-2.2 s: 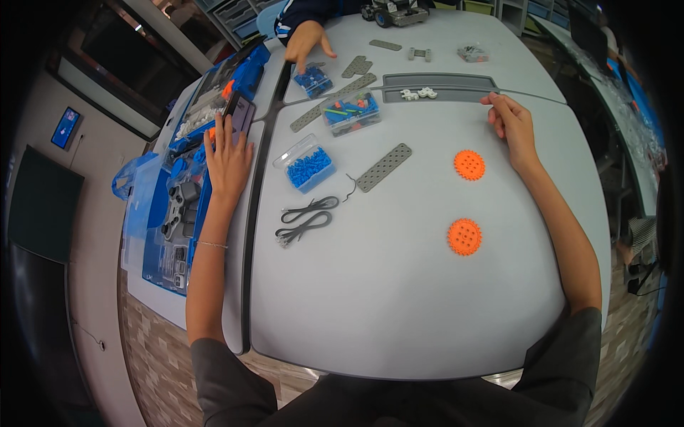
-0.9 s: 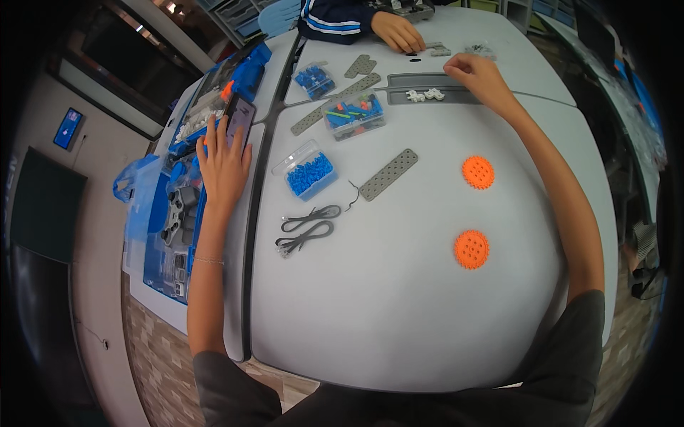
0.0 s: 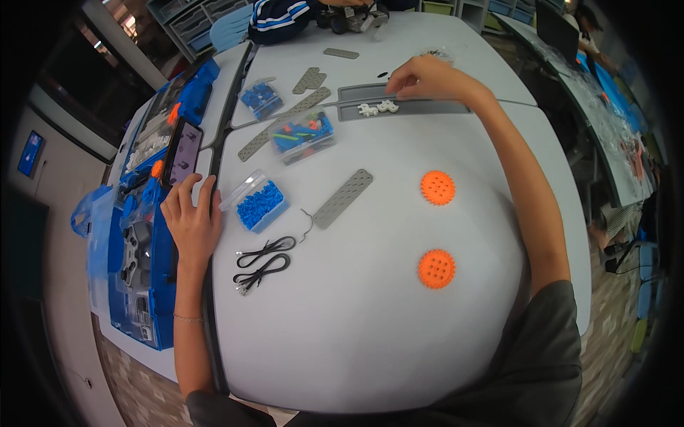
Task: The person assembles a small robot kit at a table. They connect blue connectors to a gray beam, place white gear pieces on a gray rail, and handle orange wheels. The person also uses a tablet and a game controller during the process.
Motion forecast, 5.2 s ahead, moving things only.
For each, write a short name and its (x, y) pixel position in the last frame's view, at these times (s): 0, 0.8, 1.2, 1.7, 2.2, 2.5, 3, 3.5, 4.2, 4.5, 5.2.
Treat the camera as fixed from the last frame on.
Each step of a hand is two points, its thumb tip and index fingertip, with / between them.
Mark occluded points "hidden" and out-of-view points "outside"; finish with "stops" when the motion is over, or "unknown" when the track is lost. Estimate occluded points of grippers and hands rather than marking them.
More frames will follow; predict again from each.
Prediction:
white plastic corner connector: (388, 106) (376, 73) (366, 103) (407, 76) (407, 67) (406, 69) (398, 96) (397, 112) (397, 109) stops
left hand: (213, 195)/(210, 178) (218, 193)/(215, 180) (199, 185)/(193, 172) (175, 155)/(183, 140) (183, 165)/(185, 134) (180, 174)/(181, 161) (182, 176)/(185, 162) (186, 175)/(187, 163) (185, 176)/(187, 164) (180, 177)/(181, 161) (189, 177)/(190, 149)
right hand: (400, 99)/(394, 94) (380, 71)/(371, 70) (366, 102)/(371, 96) (407, 82)/(409, 70) (406, 70)/(407, 62) (405, 73)/(407, 63) (400, 94)/(406, 94) (398, 110)/(405, 109) (400, 106)/(406, 109) stops

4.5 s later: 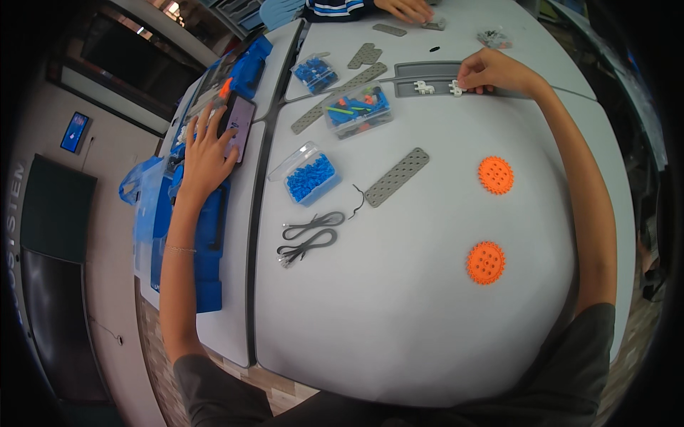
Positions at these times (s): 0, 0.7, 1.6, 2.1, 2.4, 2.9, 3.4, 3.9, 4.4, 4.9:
white plastic corner connector: (455, 88) (456, 87) (454, 68) (454, 88) (456, 88) (453, 89) (455, 56) (460, 50) (460, 59) (455, 61)
left hand: (232, 148)/(232, 133) (241, 149)/(242, 122) (208, 191)/(205, 174) (233, 111)/(234, 104) (232, 103)/(232, 100) (240, 99)/(236, 97) (238, 105)/(231, 105) (229, 102)/(226, 104) (230, 108)/(225, 105) (217, 102)/(221, 100)
right hand: (460, 85)/(466, 89) (463, 84)/(466, 90) (462, 68)/(465, 69) (461, 80)/(471, 85) (464, 82)/(472, 85) (465, 87)/(471, 87) (462, 57)/(461, 54) (467, 56)/(465, 46) (465, 60)/(459, 56) (462, 62)/(457, 60)

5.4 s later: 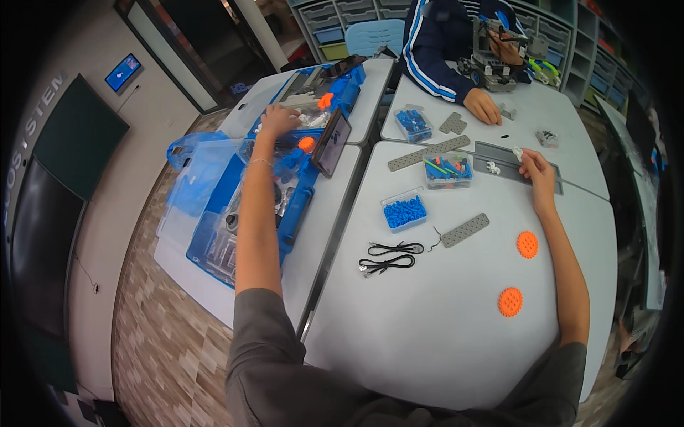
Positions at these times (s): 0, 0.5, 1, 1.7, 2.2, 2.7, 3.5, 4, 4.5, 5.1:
white plastic corner connector: (518, 154) (517, 153) (517, 155) (516, 155) (516, 155) (515, 156) (504, 169) stops
small white plastic connector: hidden hidden hidden (267, 113) (270, 110) (264, 109) (309, 129) (373, 133) (468, 149) (496, 129)
left hand: (296, 122)/(294, 117) (292, 109)/(289, 109) (283, 127)/(285, 122) (270, 120)/(274, 111) (269, 112)/(272, 104) (265, 112)/(268, 100) (306, 130)/(305, 125) (347, 142)/(355, 127) (441, 138)/(442, 138) (325, 141)/(330, 128)
right hand: (523, 155)/(519, 152) (523, 156)/(519, 153) (523, 157)/(519, 154) (523, 156)/(518, 154) (522, 157)/(518, 154) (521, 157)/(516, 154) (509, 159)/(508, 153) (508, 152)/(507, 140) (456, 136)/(449, 129) (487, 117)/(489, 119)

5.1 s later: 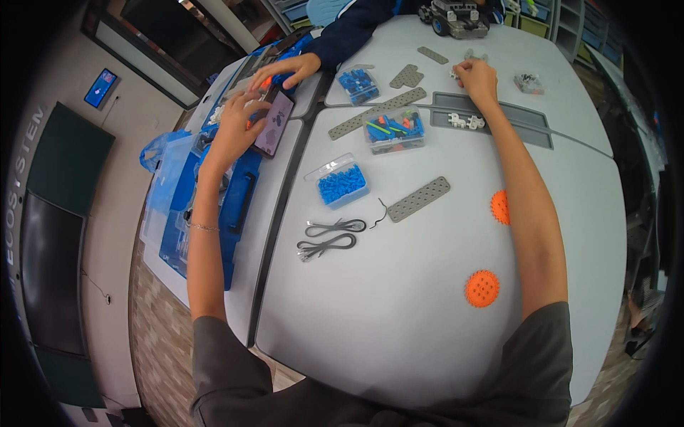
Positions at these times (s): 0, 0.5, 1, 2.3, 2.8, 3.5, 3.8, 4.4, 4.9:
small white plastic connector: (455, 75) (458, 65) (457, 68) (464, 59) stops
left hand: (264, 121)/(267, 107) (271, 135)/(277, 122) (263, 125)/(270, 115) (265, 131)/(274, 119) (274, 135)/(276, 127) (267, 223)/(279, 198) (258, 237)/(265, 214) (256, 239)/(260, 218) (240, 196)/(242, 177)
right hand: (453, 66)/(457, 69) (455, 65)/(457, 69) (457, 63)/(459, 64) (462, 58)/(462, 61) (462, 58)/(462, 60) (470, 65)/(463, 59) (468, 56)/(463, 47) (490, 71)/(474, 59) (490, 62)/(481, 53)

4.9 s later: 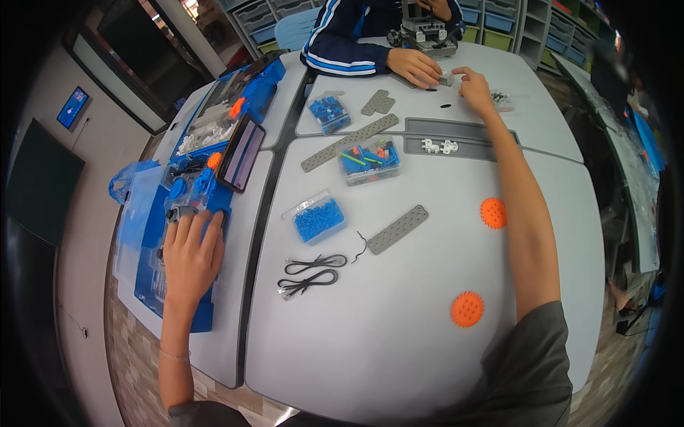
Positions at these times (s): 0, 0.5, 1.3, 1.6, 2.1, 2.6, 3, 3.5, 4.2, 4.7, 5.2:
left hand: (214, 234)/(215, 215) (249, 216)/(255, 195) (248, 177)/(247, 162) (247, 176)/(247, 162) (244, 175)/(244, 160) (243, 177)/(249, 159) (228, 216)/(236, 194) (259, 284)/(273, 263) (278, 291)/(293, 276) (279, 289)/(293, 274) (285, 287)/(299, 275)
right hand: (458, 82)/(449, 73) (447, 75)/(443, 67) (451, 68)/(452, 59) (452, 67)/(453, 58) (453, 68)/(453, 60) (442, 76)/(441, 62) (438, 79)/(439, 72) (442, 87)/(442, 73) (451, 78)/(446, 67) (454, 75)/(451, 66) (453, 72)/(453, 63)

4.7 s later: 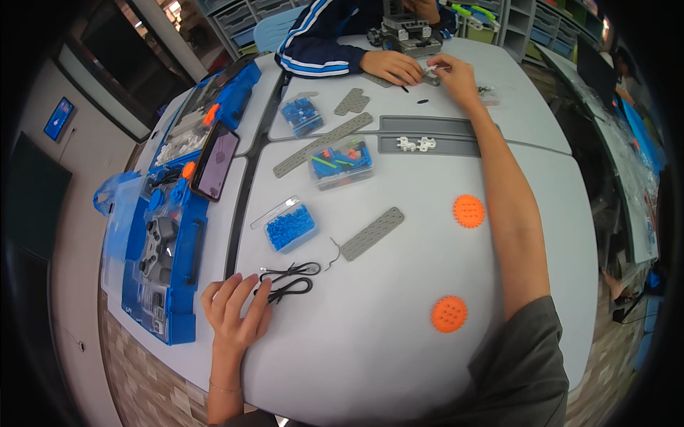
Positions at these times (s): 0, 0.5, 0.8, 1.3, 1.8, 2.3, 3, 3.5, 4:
left hand: (256, 298)/(268, 283) (263, 296)/(274, 284) (245, 268)/(249, 250) (208, 176)/(210, 161) (222, 180)/(222, 169) (219, 180)/(220, 165) (219, 184)/(220, 167) (213, 188)/(212, 171) (209, 208)/(208, 194)

